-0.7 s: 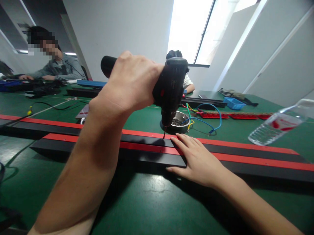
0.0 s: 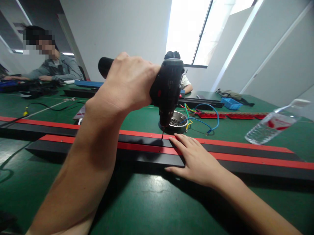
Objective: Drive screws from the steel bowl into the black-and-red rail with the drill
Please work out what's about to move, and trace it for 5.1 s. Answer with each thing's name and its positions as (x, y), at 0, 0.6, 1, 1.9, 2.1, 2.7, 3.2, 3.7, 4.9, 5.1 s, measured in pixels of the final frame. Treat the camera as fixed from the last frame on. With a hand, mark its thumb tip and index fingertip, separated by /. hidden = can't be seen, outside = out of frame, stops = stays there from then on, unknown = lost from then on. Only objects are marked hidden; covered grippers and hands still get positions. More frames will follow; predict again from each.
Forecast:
left hand: (168, 88)/(156, 85) (162, 88)/(155, 85) (163, 90)/(156, 84) (165, 93)/(156, 84) (164, 93)/(155, 84) (165, 94)/(154, 85) (167, 94)/(155, 83) (155, 89)/(155, 84) (162, 92)/(157, 84) (164, 94)/(158, 84)

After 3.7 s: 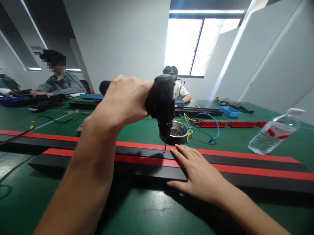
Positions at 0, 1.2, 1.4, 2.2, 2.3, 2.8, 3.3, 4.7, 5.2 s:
black cordless drill: (161, 100) (161, 100) (161, 100) (161, 100) (161, 100) (165, 98) (166, 98) (135, 128) (125, 129)
small black screw: (165, 149) (165, 151) (166, 151) (165, 151) (166, 152) (172, 154) (176, 158) (198, 141) (195, 144)
left hand: (152, 104)/(152, 99) (159, 107)/(154, 99) (160, 108)/(155, 98) (158, 109)/(152, 101) (158, 108)/(152, 100) (158, 110)/(158, 100) (170, 115)/(165, 100) (138, 146)/(140, 125) unknown

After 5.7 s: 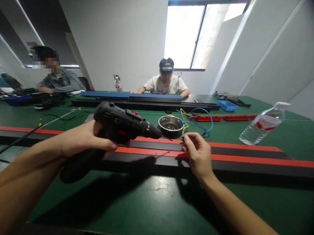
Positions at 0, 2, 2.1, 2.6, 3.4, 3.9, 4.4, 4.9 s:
black cordless drill: (117, 125) (150, 107) (152, 107) (155, 108) (155, 100) (156, 100) (157, 100) (158, 100)
small black screw: (183, 139) (162, 156) (163, 157) (160, 155) (155, 153) stops
left hand: (117, 147)/(123, 129) (141, 107)/(141, 90) (153, 116)/(149, 104) (147, 105)/(151, 94) (144, 100)/(146, 89) unknown
right hand: (184, 136)/(182, 140) (173, 144)/(172, 148) (173, 144)/(172, 149) (172, 145)/(171, 149) (172, 145)/(172, 149) (171, 145)/(172, 150) stops

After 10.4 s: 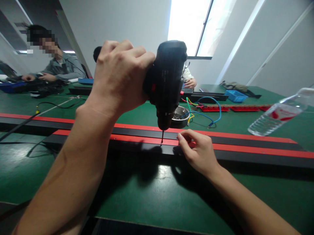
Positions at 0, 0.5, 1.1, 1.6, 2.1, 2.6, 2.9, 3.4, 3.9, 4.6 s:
black cordless drill: (166, 76) (167, 75) (168, 74) (170, 79) (171, 79) (168, 81) (167, 82) (173, 75) (171, 76) (171, 73)
small black screw: (162, 142) (163, 141) (163, 141) (166, 150) (168, 152) (164, 151) (165, 152) (167, 147) (163, 144) (164, 143)

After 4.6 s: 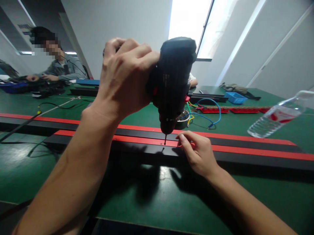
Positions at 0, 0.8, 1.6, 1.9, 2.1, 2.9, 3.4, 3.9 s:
black cordless drill: (172, 76) (171, 74) (171, 69) (170, 73) (170, 73) (167, 71) (169, 73) (165, 75)
small black screw: (165, 144) (168, 147) (174, 148) (170, 149) (174, 148) (169, 141) (169, 146) (164, 141)
left hand: (156, 77)/(157, 69) (156, 76)/(158, 65) (156, 76)/(159, 57) (160, 78)/(165, 39) (157, 82)/(158, 71) (154, 82)/(157, 60) (156, 80)/(158, 71) (153, 78)/(156, 63)

